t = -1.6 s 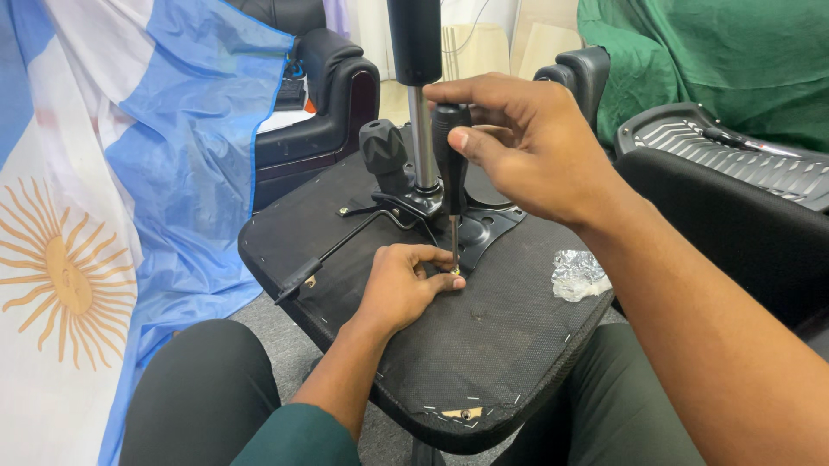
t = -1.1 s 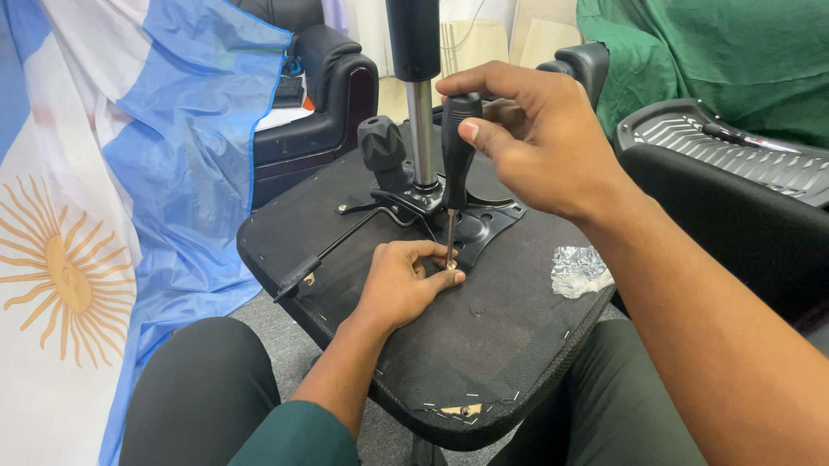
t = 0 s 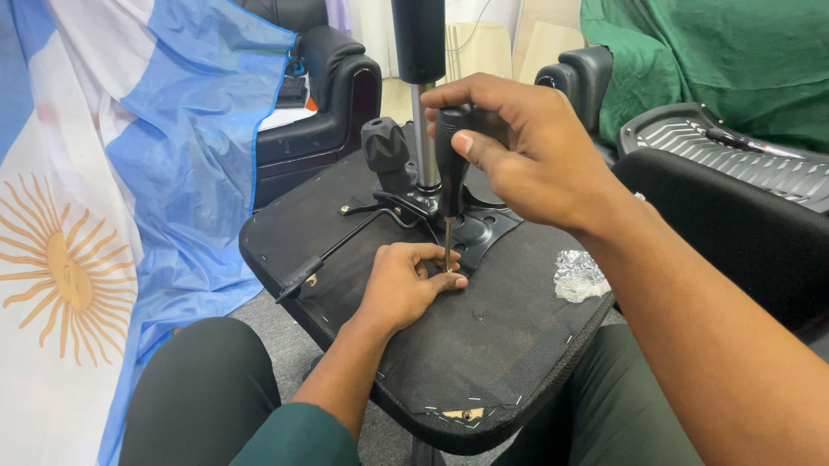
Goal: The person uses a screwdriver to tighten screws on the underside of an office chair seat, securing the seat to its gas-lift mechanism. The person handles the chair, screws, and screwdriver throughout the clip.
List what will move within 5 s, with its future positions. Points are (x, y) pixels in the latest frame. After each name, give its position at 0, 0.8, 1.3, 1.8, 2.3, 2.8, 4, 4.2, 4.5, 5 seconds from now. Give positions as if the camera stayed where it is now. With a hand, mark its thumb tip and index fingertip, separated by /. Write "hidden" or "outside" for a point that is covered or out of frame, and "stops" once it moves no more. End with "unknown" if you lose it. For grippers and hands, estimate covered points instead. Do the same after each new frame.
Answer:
right hand: (454, 144)/(425, 102) (427, 154)/(413, 90) (432, 165)/(418, 97) (444, 151)/(408, 100) (444, 158)/(420, 113) (454, 141)/(444, 94) (448, 147)/(436, 100) (454, 143)/(436, 102) (463, 131)/(450, 94) (464, 140)/(443, 92)

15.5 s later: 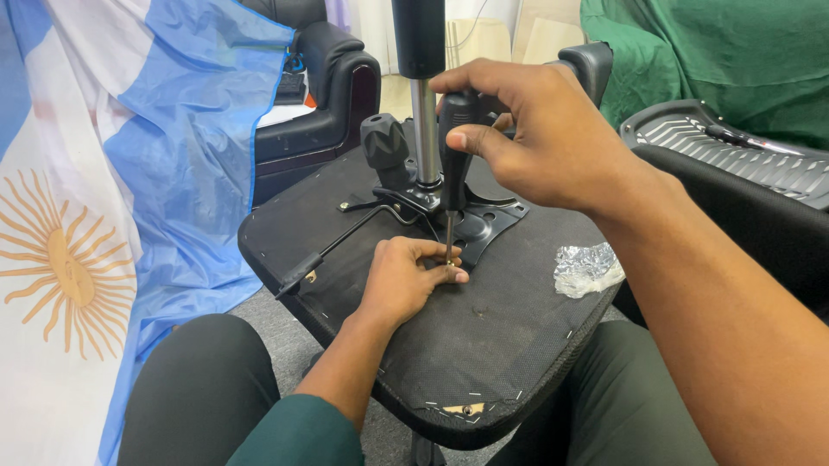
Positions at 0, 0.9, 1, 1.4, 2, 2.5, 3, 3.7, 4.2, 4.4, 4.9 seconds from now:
black-handled screwdriver: (455, 166) (446, 177) (450, 173) (455, 179) (454, 174) (451, 180) (527, 123) (531, 208) (524, 205) (520, 203) (517, 209)
left hand: (465, 278)/(455, 252) (462, 282)/(458, 255) (463, 285)/(457, 259) (463, 286)/(456, 259) (460, 284)/(454, 260) (463, 284)/(456, 258) (461, 286)/(454, 256) (459, 281)/(456, 254) (455, 264)/(456, 248) (456, 266)/(448, 254) (440, 242)/(443, 243)
right hand: (455, 138)/(434, 89) (437, 157)/(426, 108) (447, 137)/(417, 94) (451, 152)/(431, 110) (453, 148)/(438, 97) (439, 165)/(428, 103) (537, 96)/(549, 50) (541, 234)/(564, 214) (529, 240)/(541, 210) (515, 242)/(515, 225) (443, 269)/(453, 250)

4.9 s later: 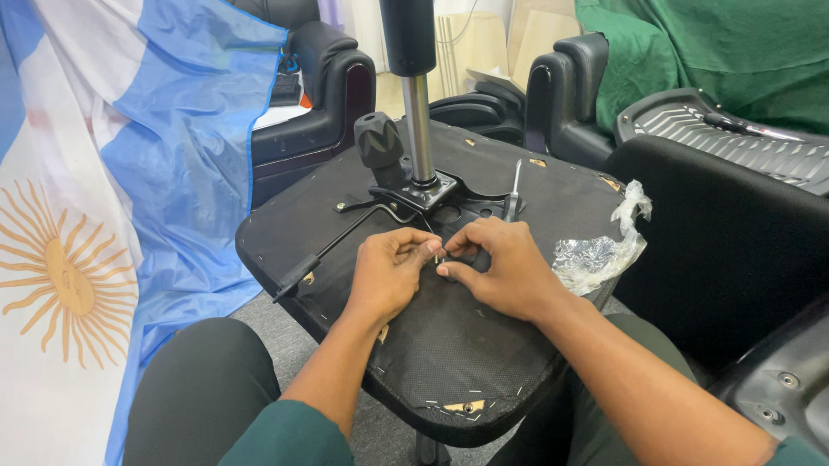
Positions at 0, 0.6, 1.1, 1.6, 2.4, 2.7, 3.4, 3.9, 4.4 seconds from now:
small brass screw: (439, 258) (447, 249) (450, 243) (500, 225) (595, 228) (691, 253) outside outside outside
left hand: (437, 242)/(440, 242) (439, 253)/(449, 250) (444, 254)/(449, 253) (440, 256)/(442, 255) (549, 227)/(541, 234) (650, 248)/(637, 246) (816, 361)/(797, 358) (807, 375)/(783, 378) (802, 371)/(773, 377)
right hand: (440, 270)/(450, 249) (452, 249)/(452, 233) (462, 251)/(464, 238) (505, 232)/(494, 221) (597, 238)/(586, 219) (688, 262)/(680, 247) outside outside outside

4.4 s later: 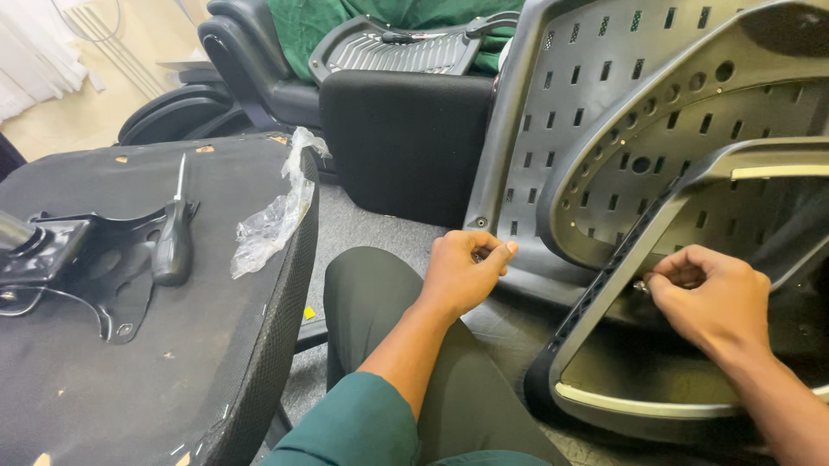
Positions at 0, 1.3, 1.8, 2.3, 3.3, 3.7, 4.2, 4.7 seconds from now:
black-handled screwdriver: (175, 227) (175, 227) (214, 230) (224, 217) (84, 179) (22, 246) (22, 250) outside
black office chair seat with gas-lift mechanism: (97, 308) (97, 308) (148, 306) (146, 304) (190, 274) stops
left hand: (515, 245)/(507, 258) (35, 260)/(28, 261) (41, 337)/(46, 319) (87, 332)/(116, 335) (176, 298)/(173, 281) (123, 329)/(120, 323) stops
right hand: (658, 277)/(663, 272) (241, 266)/(238, 248) (221, 288)/(219, 237) (255, 238)/(246, 210) (105, 153)/(96, 86) (40, 217)/(23, 156) (26, 227)/(36, 170) outside

